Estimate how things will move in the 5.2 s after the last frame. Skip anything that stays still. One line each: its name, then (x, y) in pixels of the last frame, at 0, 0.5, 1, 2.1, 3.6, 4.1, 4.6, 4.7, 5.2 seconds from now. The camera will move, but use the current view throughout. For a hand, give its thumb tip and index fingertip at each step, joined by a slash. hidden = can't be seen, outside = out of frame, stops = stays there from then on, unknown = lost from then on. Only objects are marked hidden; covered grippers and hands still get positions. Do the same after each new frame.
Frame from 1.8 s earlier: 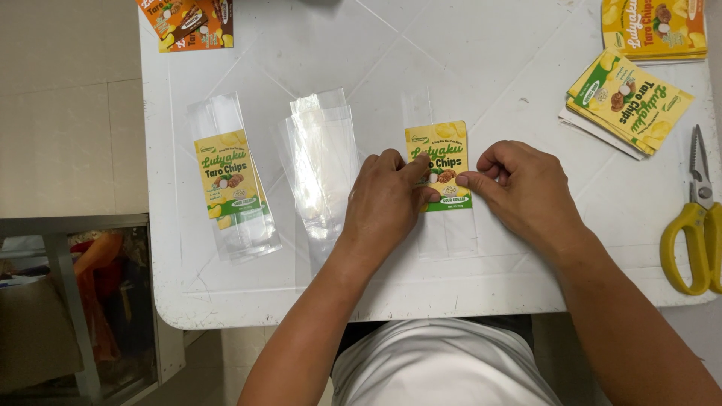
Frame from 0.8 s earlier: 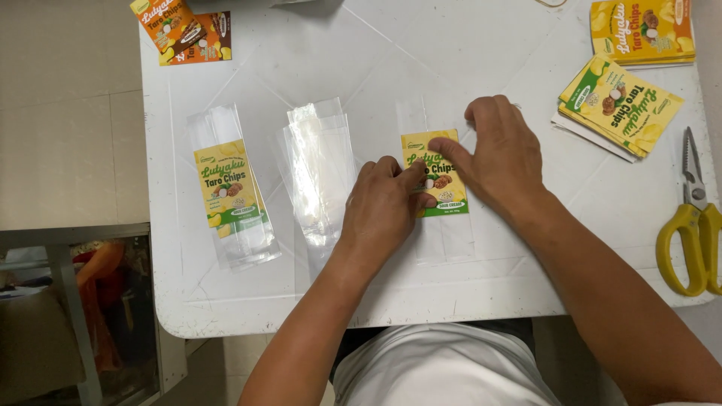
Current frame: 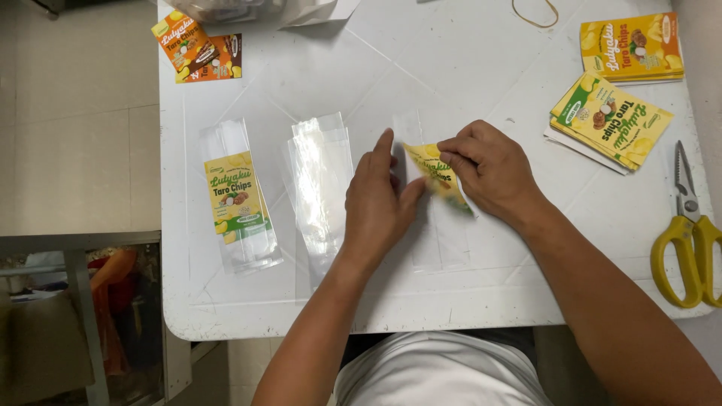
yellow taro chips label: (440, 175) (427, 183) (425, 199) (424, 198) (227, 203) (235, 203) stops
clear plastic bag: (431, 194) (429, 191) (425, 207) (425, 206) (230, 202) (238, 203) stops
white backing paper: hidden (383, 246) (306, 192) (313, 1) stops
clear plastic bag: hidden hidden hidden hidden (325, 206) (328, 206) (437, 209) (443, 205) (441, 200)
left hand: (419, 184)/(387, 136) (365, 264)/(336, 222) (279, 203)/(282, 194) (418, 184)/(408, 116) (318, 188)/(281, 121) (311, 184)/(282, 116) (434, 177)/(430, 148) (429, 183)/(434, 147) (424, 173)/(427, 147)
right hand: (445, 153)/(439, 149) (412, 209)/(443, 152) (409, 248)/(405, 220) (411, 250)/(406, 228) (445, 222)/(446, 201) (447, 222)/(448, 203) (615, 134)/(655, 88) (619, 131)/(652, 90) (670, 102)/(683, 92)

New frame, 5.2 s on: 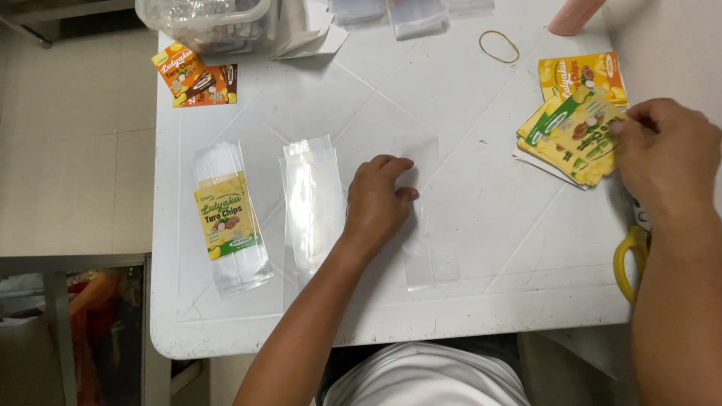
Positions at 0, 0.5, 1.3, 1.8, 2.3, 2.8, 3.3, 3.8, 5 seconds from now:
yellow taro chips label: (581, 133) (486, 229) (407, 257) (409, 256) (411, 252) (413, 253) stops
left hand: (407, 189)/(409, 165) (456, 230)/(444, 180) (439, 252)/(419, 253) (443, 254)/(421, 256) (444, 249)/(421, 251) (446, 248)/(423, 250) (445, 246)/(424, 250) (448, 243)/(426, 248) (449, 241)/(426, 252)
right hand: (617, 126)/(628, 117) (493, 215)/(481, 199) (454, 255)/(452, 235) (455, 258)/(467, 244) (456, 255)/(467, 245) (458, 254)/(469, 247) (459, 251)/(469, 246) (460, 248)/(478, 237) (463, 252)/(491, 239)

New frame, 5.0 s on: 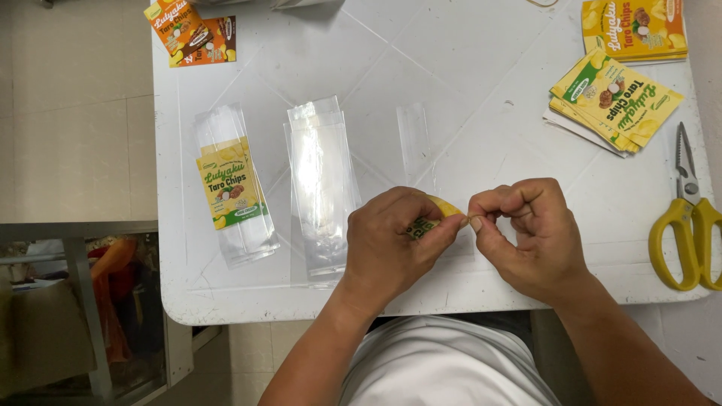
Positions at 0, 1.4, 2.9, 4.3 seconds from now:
yellow taro chips label: (425, 223) (431, 217) (428, 220) (417, 205)
left hand: (462, 214)/(436, 226) (466, 212)/(441, 210) (460, 210)/(436, 217) (447, 219)/(455, 223)

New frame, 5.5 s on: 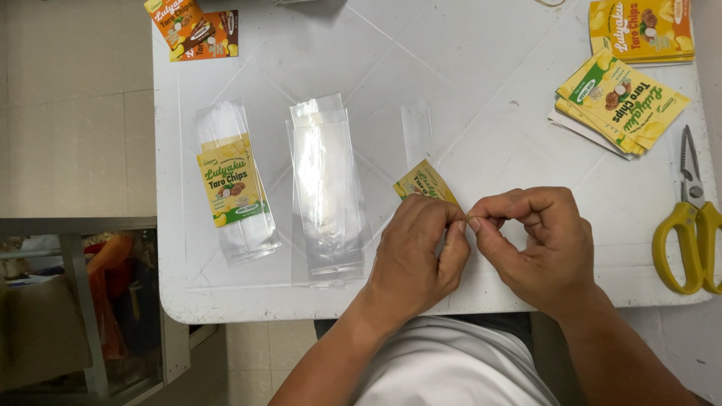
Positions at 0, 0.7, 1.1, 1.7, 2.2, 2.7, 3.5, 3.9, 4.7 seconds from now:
yellow taro chips label: (429, 201) (433, 202) (435, 202) (435, 202) (445, 206) (441, 226) (438, 188) (439, 177) (439, 174)
white backing paper: hidden hidden hidden hidden (472, 222) (445, 215) hidden hidden hidden
left hand: (459, 223)/(457, 231) (462, 227)/(457, 233) (462, 229)/(459, 234) (462, 229)/(460, 231) (450, 233)/(453, 241) (433, 221)/(438, 221) (424, 181)/(405, 151) (422, 181)/(419, 174) (435, 194)/(422, 164)
right hand: (477, 224)/(515, 211) (476, 230)/(510, 217) (479, 232)/(521, 218) (480, 231)/(521, 220) (489, 221)/(527, 205) (455, 281)/(434, 224) (455, 194)/(467, 195) (464, 191)/(475, 190) (465, 187)/(475, 188)

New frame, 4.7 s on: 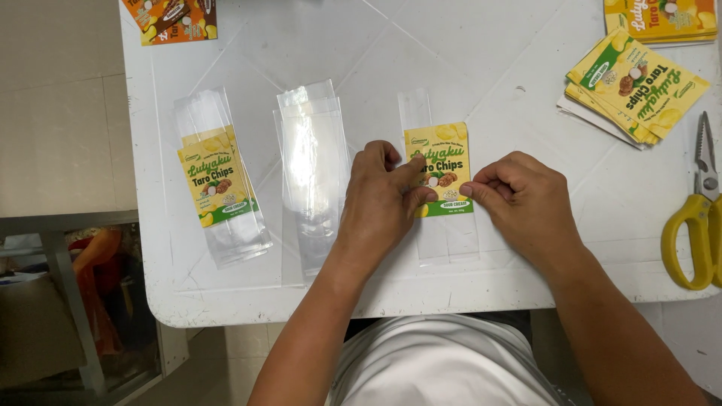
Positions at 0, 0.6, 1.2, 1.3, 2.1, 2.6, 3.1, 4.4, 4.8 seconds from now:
yellow taro chips label: (439, 169) (438, 169) (438, 170) (438, 170) (438, 170) (438, 170) (437, 171) (445, 140) (440, 171)
white backing paper: hidden hidden hidden hidden hidden hidden hidden (454, 162) (429, 256)
left hand: (435, 191)/(420, 159) (435, 196)/(421, 158) (436, 196)/(420, 159) (435, 196)/(419, 159) (435, 197)/(420, 158) (435, 195)/(421, 155) (435, 196)/(421, 157) (442, 151)/(390, 99) (397, 280)/(391, 219)
right hand: (467, 183)/(478, 184) (468, 184)/(478, 185) (470, 185)/(480, 186) (469, 184)/(480, 185) (468, 184)/(478, 184) (468, 184)/(478, 184) (470, 184)/(476, 185) (454, 135)/(450, 134) (433, 169)/(460, 125)

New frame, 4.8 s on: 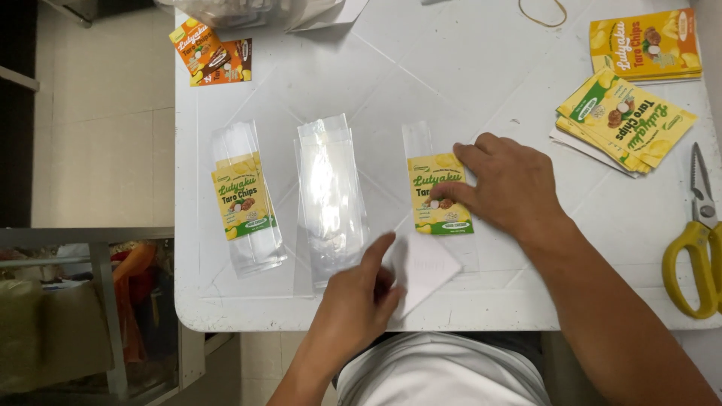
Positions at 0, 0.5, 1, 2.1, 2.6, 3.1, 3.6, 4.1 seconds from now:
yellow taro chips label: (440, 194) (438, 200) (441, 215) (448, 238) (438, 246) (342, 214) (236, 204) (236, 204)
clear plastic bag: (440, 201) (440, 205) (443, 219) (449, 242) (440, 252) (345, 220) (239, 206) (239, 206)
white backing paper: (426, 271) (383, 299) (321, 283) outside (311, 15) stops
clear plastic bag: (329, 214) (329, 214) (329, 214) (329, 214) (329, 214) (329, 214) (329, 214) (330, 258)
left hand: (396, 292)/(392, 236) (361, 307)/(331, 295) (297, 287)/(275, 291) (317, 4)/outside (399, 302)/(402, 306) (327, 259)/(334, 249) (298, 263)/(278, 233) (346, 337)/(339, 304)
right hand: (433, 192)/(458, 153) (424, 244)/(425, 217) (431, 274)/(436, 237) (446, 328)/(445, 270) (437, 352)/(435, 296) (427, 373)/(420, 315) (452, 291)/(449, 270) (468, 285)/(466, 259)

